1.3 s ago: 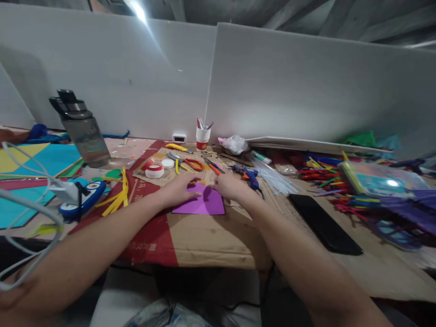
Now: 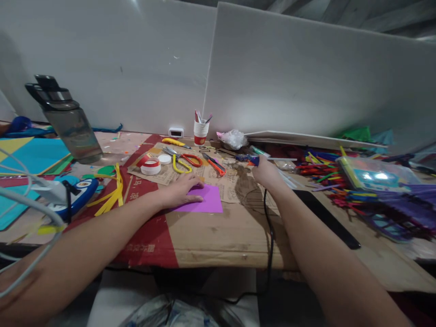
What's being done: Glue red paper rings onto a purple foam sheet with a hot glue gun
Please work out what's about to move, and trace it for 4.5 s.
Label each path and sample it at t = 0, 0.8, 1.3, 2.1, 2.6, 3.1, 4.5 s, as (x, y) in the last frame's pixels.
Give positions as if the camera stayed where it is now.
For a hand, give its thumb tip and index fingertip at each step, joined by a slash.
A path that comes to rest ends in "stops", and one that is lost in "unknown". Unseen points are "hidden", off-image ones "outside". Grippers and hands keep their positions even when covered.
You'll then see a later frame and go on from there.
blue hot glue gun: (252, 161) (251, 170) (251, 171) (256, 178) stops
red paper ring: (144, 162) (144, 162) (144, 162) (141, 147) (198, 166) (207, 180) (195, 192)
left hand: (203, 199)/(203, 188) (203, 198)/(203, 187) (198, 186)/(198, 187) (147, 148)/(145, 153) (188, 158)/(190, 163) (196, 167)/(193, 173) (184, 171)/(181, 177)
right hand: (255, 169)/(257, 158) (256, 178)/(256, 171) (248, 169)/(254, 172) (208, 174)/(206, 177) (197, 184)/(204, 147) (203, 192)/(199, 175) (195, 202)/(192, 177)

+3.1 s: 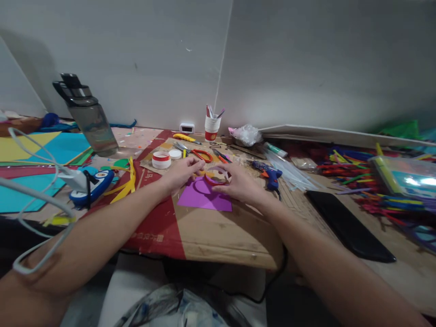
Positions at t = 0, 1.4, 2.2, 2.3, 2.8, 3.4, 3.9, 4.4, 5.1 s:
red paper ring: (216, 175) (203, 187) (203, 186) (202, 185) stops
red paper ring: (161, 157) (161, 157) (161, 157) (161, 157) (161, 157) (161, 157) (161, 157) (162, 160) (171, 161)
left hand: (206, 162)/(202, 168) (193, 166)/(190, 171) (201, 198)/(205, 178) (200, 196)/(203, 179) (197, 194)/(202, 175) (191, 197)/(199, 176) (176, 149)/(172, 144) (159, 158)/(157, 158) (171, 154)/(167, 156)
right hand: (212, 187)/(208, 170) (204, 196)/(201, 172) (217, 174)/(216, 168) (217, 175)/(216, 168) (217, 176)/(215, 167) (215, 189)/(213, 178) (216, 191)/(214, 175) (215, 189)/(214, 179) (216, 189)/(213, 181)

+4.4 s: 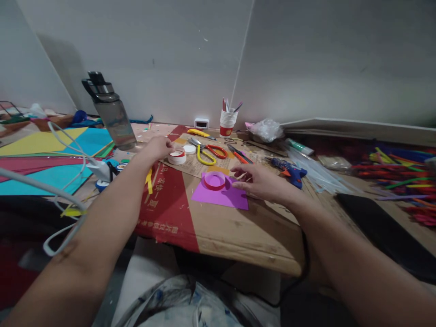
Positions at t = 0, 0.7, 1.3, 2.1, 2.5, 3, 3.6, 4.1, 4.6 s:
red paper ring: (177, 153) (185, 154) (190, 162) (224, 166) (236, 180) (238, 189) stops
left hand: (173, 152)/(172, 152) (186, 148)/(182, 150) (190, 168)/(190, 166) (216, 172)/(219, 174) (224, 183)/(233, 168) (211, 196)/(225, 161) (211, 195)/(221, 174) (210, 193)/(220, 170) (202, 182)/(212, 167)
right hand: (230, 184)/(228, 174) (231, 185)/(228, 177) (231, 185)/(228, 176) (226, 187)/(226, 151) (232, 193)/(223, 173) (233, 208)/(225, 177) (241, 206)/(229, 183) (243, 200)/(232, 178) (239, 206)/(229, 178)

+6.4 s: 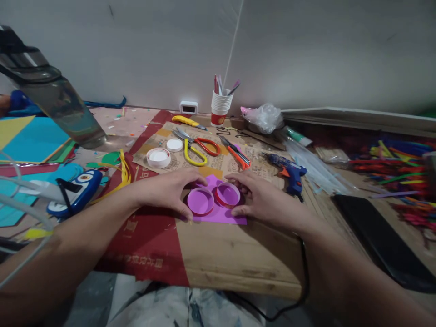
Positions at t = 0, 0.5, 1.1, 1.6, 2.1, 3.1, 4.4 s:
red paper ring: (200, 202) (201, 203) (201, 203) (201, 200) (201, 200) (202, 200) (210, 199)
red paper ring: (228, 195) (228, 196) (230, 196) (228, 194) (229, 194) (237, 175) (228, 167)
left hand: (193, 221)/(207, 187) (195, 197)/(202, 176) (197, 194)/(201, 181) (193, 216)/(208, 185) (196, 214)/(209, 188) (196, 174)/(198, 173) (199, 189)/(201, 183)
right hand: (228, 213)/(223, 181) (229, 211)/(223, 182) (230, 212)/(224, 182) (243, 203)/(233, 174) (232, 210)/(222, 169) (232, 183)/(232, 156) (213, 215)/(201, 185)

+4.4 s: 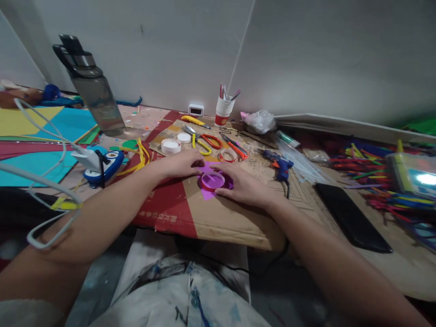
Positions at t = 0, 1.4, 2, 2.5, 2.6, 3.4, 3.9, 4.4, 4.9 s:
red paper ring: (213, 181) (207, 178) (197, 156) (220, 179) (220, 181) (221, 182) (210, 169) (206, 171) (206, 172)
left hand: (204, 171)/(205, 169) (208, 190)/(217, 174) (201, 167)/(203, 146) (220, 193)/(229, 167) (220, 194)/(229, 168) (201, 162)/(199, 162) (197, 160)/(198, 165) (206, 160)/(203, 160) (202, 184)/(206, 160)
right hand: (215, 191)/(207, 167) (234, 168)/(233, 173) (231, 181)/(225, 168) (236, 172)/(228, 165) (235, 173)/(227, 166) (223, 193)/(216, 163) (208, 180)/(203, 153) (222, 154)/(218, 147) (221, 163)/(218, 162)

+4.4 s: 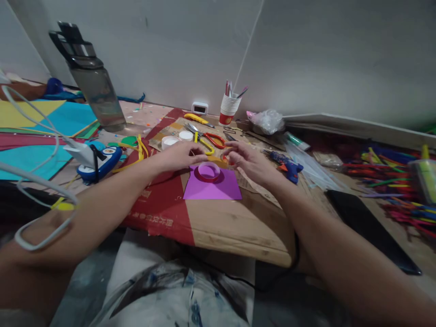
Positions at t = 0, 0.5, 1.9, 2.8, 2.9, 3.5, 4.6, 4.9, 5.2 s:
red paper ring: (208, 172) (208, 172) (207, 173) (207, 172) (207, 172) (207, 172) (207, 173) (214, 179) (219, 183)
red paper ring: (228, 158) (228, 158) (230, 160) (235, 182) (231, 188) (228, 190) (236, 178) (238, 170) (240, 169)
left hand: (208, 160)/(205, 159) (203, 186)/(208, 160) (204, 187)/(209, 165) (204, 187)/(209, 162) (205, 186)/(210, 162) (204, 186)/(209, 163) (208, 188)/(213, 168) (216, 194)/(218, 170) (221, 200)/(224, 176)
right hand: (225, 153)/(221, 146) (224, 164)/(220, 162) (223, 168)/(224, 159) (234, 184)/(234, 156) (231, 195)/(229, 164) (225, 200)/(224, 165) (233, 182)/(233, 157) (233, 173)/(235, 154) (234, 172)/(237, 155)

